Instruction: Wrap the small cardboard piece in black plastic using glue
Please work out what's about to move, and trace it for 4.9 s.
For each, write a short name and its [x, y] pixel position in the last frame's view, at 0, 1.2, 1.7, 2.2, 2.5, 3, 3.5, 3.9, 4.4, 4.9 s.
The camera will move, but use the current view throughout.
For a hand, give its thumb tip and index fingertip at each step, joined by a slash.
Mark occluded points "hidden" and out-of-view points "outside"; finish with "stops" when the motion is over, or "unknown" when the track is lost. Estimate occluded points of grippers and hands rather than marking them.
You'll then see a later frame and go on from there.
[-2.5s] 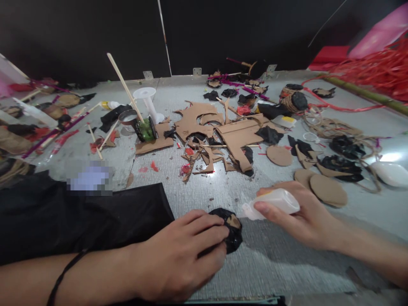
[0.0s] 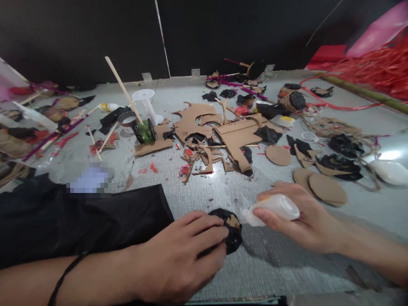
cardboard disc wrapped in black plastic: [227, 230] [229, 226] [228, 233] [227, 218] [232, 213] [235, 217] [229, 237] [226, 228] stops
small white glue bottle: [273, 210] [271, 141] [270, 145] stops
left hand: [219, 257]/[227, 249] [215, 253]/[226, 247] [208, 256]/[224, 252] [200, 246]/[223, 239] [206, 247]/[231, 237] [209, 252]/[226, 247] [220, 232]/[219, 228] [221, 220]/[215, 211] [218, 218]/[215, 209] [218, 219]/[217, 211]
right hand: [251, 208]/[278, 225] [269, 144]/[268, 138] [263, 146]/[261, 137] [312, 169]/[317, 145] [243, 225]/[238, 207] [242, 213]/[241, 213] [235, 235]/[236, 236] [233, 218]/[223, 212] [233, 218]/[218, 211] [240, 218]/[221, 198]

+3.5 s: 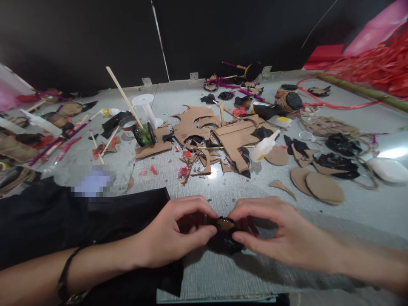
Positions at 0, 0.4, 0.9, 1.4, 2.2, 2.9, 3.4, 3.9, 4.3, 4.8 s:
cardboard disc wrapped in black plastic: [225, 235] [222, 227] [221, 227] [221, 228] [222, 231] [220, 230] [221, 230] [223, 243] [221, 238] [220, 234]
left hand: [217, 230]/[216, 227] [217, 219]/[213, 211] [214, 217]/[212, 209] [214, 217]/[214, 210] [214, 219]/[216, 212] [213, 217]/[208, 212] [214, 216]/[211, 214] [214, 231]/[220, 233] [216, 224]/[216, 224] [216, 220]/[213, 217]
right hand: [230, 233]/[232, 234] [229, 217]/[219, 211] [229, 216]/[215, 210] [236, 217]/[217, 198] [240, 231]/[220, 207] [235, 242]/[220, 207] [239, 252]/[222, 214] [231, 237]/[220, 224] [237, 243]/[218, 216] [237, 245]/[220, 217]

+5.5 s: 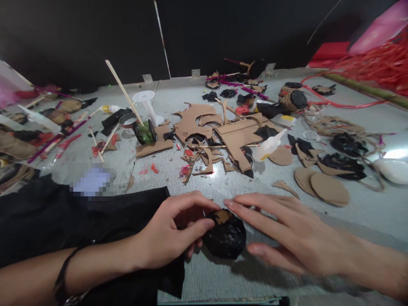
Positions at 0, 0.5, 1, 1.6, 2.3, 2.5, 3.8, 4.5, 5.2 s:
left hand: [217, 221]/[220, 213] [216, 222]/[221, 216] [216, 223]/[225, 218] [217, 227]/[224, 228] [217, 224]/[226, 214] [217, 223]/[227, 215] [218, 223]/[215, 224] [217, 221]/[224, 213] [217, 225]/[225, 219]
right hand: [254, 241]/[232, 208] [251, 263]/[230, 214] [242, 258]/[228, 214] [240, 266]/[230, 217] [239, 264]/[227, 223] [243, 257]/[228, 211] [247, 259]/[233, 221] [246, 261]/[230, 210] [242, 266]/[225, 218]

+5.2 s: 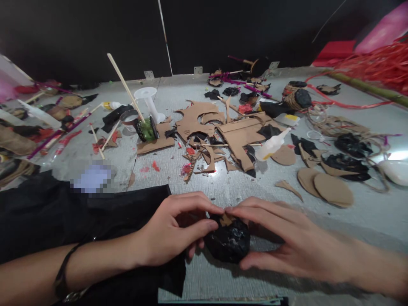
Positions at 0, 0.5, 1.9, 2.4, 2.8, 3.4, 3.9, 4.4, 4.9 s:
cardboard disc wrapped in black plastic: [228, 238] [227, 238] [224, 229] [224, 233] [225, 233] [224, 233] [225, 232] [231, 233] [229, 232]
left hand: [220, 224]/[228, 219] [221, 223]/[229, 217] [219, 242]/[233, 210] [223, 253]/[232, 215] [223, 253]/[231, 216] [222, 252]/[233, 218] [225, 255]/[234, 217] [223, 254]/[238, 219] [223, 250]/[231, 220]
right hand: [246, 266]/[229, 217] [247, 265]/[227, 215] [236, 248]/[222, 209] [234, 248]/[223, 215] [237, 249]/[225, 217] [238, 248]/[227, 219] [237, 245]/[226, 218] [243, 238]/[228, 212] [244, 235]/[227, 212]

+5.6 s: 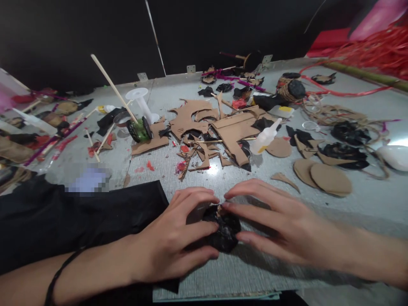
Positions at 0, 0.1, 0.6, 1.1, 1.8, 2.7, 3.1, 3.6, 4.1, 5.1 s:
left hand: [219, 248]/[225, 229] [218, 249]/[224, 227] [213, 245]/[220, 208] [212, 248]/[217, 216] [214, 244]/[222, 210] [219, 249]/[223, 211] stops
right hand: [239, 231]/[224, 213] [241, 220]/[228, 206] [234, 240]/[220, 204] [236, 243]/[222, 211] [239, 228]/[231, 219] [244, 228]/[229, 217] [246, 228]/[227, 209] [244, 219]/[233, 210] [244, 213]/[235, 211] [244, 231]/[229, 215]

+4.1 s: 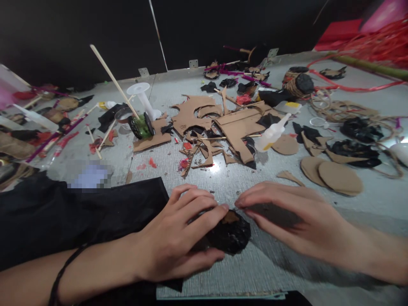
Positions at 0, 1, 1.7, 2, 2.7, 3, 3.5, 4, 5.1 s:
left hand: [225, 252]/[230, 212] [226, 251]/[229, 213] [226, 253]/[228, 213] [228, 251]/[230, 213] [227, 256]/[226, 210] [228, 257]/[232, 208] [226, 259]/[231, 215] [226, 260]/[230, 218] [217, 248]/[228, 215]
right hand: [250, 212]/[241, 209] [251, 231]/[235, 214] [253, 234]/[236, 214] [251, 234]/[233, 214] [246, 239]/[228, 213] [243, 244]/[225, 212] [241, 244]/[225, 216] [242, 245]/[227, 219] [242, 244]/[224, 208]

